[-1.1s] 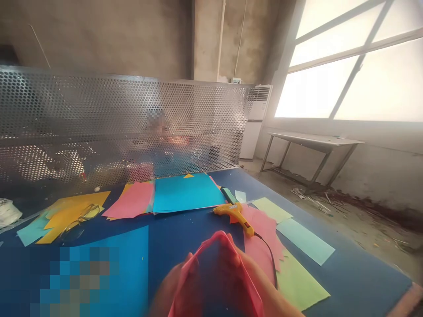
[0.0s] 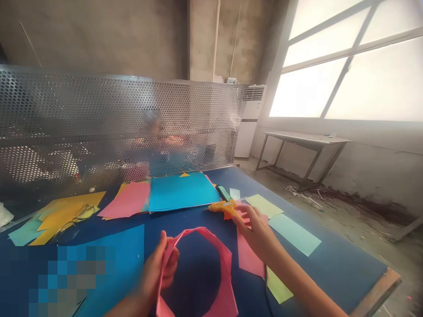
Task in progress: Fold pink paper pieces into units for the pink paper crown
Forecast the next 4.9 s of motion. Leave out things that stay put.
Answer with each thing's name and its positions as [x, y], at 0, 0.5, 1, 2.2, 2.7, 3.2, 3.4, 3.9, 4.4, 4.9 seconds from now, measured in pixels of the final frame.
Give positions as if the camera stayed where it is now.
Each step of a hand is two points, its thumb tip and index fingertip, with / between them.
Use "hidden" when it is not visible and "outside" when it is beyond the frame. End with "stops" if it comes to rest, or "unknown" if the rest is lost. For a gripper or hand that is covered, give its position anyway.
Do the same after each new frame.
pink paper crown: [196, 277] [194, 280] [193, 277] [138, 226] stops
yellow hot glue gun: [228, 210] [230, 199] [252, 195] stops
stack of pink paper pieces: [251, 254] [251, 254] [251, 254] [248, 243] [243, 248] [217, 267] [207, 261] [188, 237] [187, 238] [185, 242]
left hand: [173, 234]/[176, 249] [176, 251]/[170, 241] [176, 256]/[173, 268] [117, 205]/[110, 196] unknown
right hand: [229, 216]/[228, 211] [236, 208]/[237, 203] [251, 196]/[253, 193] [240, 213]/[238, 208] [236, 217]/[234, 213] [225, 256]/[213, 223] [215, 253]/[208, 220] [199, 238]/[192, 216] [201, 228]/[198, 221] [199, 236]/[196, 231]

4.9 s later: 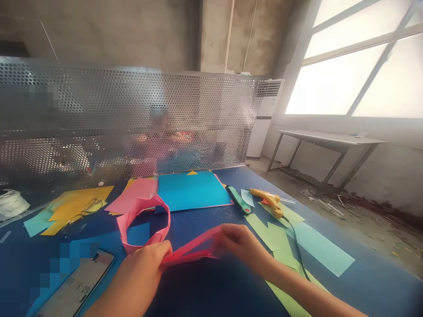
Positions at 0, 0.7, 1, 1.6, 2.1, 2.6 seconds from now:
stack of pink paper pieces: [193, 248] [185, 255] [185, 251] [189, 251] [192, 253] [189, 257]
left hand: [158, 263]/[167, 263] [163, 270]/[167, 253] [161, 271]/[164, 248] [164, 256]/[165, 259] [161, 263]/[176, 251] [186, 258]/[181, 252]
right hand: [208, 241]/[205, 236] [207, 256]/[187, 241] [212, 251]/[195, 235] [212, 241]/[199, 233] [210, 244]/[198, 247] [212, 241]/[205, 247]

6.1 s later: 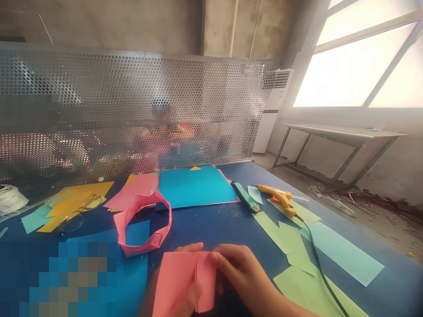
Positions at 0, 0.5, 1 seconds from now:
stack of pink paper pieces: [185, 280] [192, 278] [189, 272]
left hand: [199, 272]/[194, 246] [209, 269]/[207, 272] [207, 267]/[200, 264]
right hand: [205, 252]/[216, 282] [208, 258]/[206, 276] [204, 259]/[210, 291]

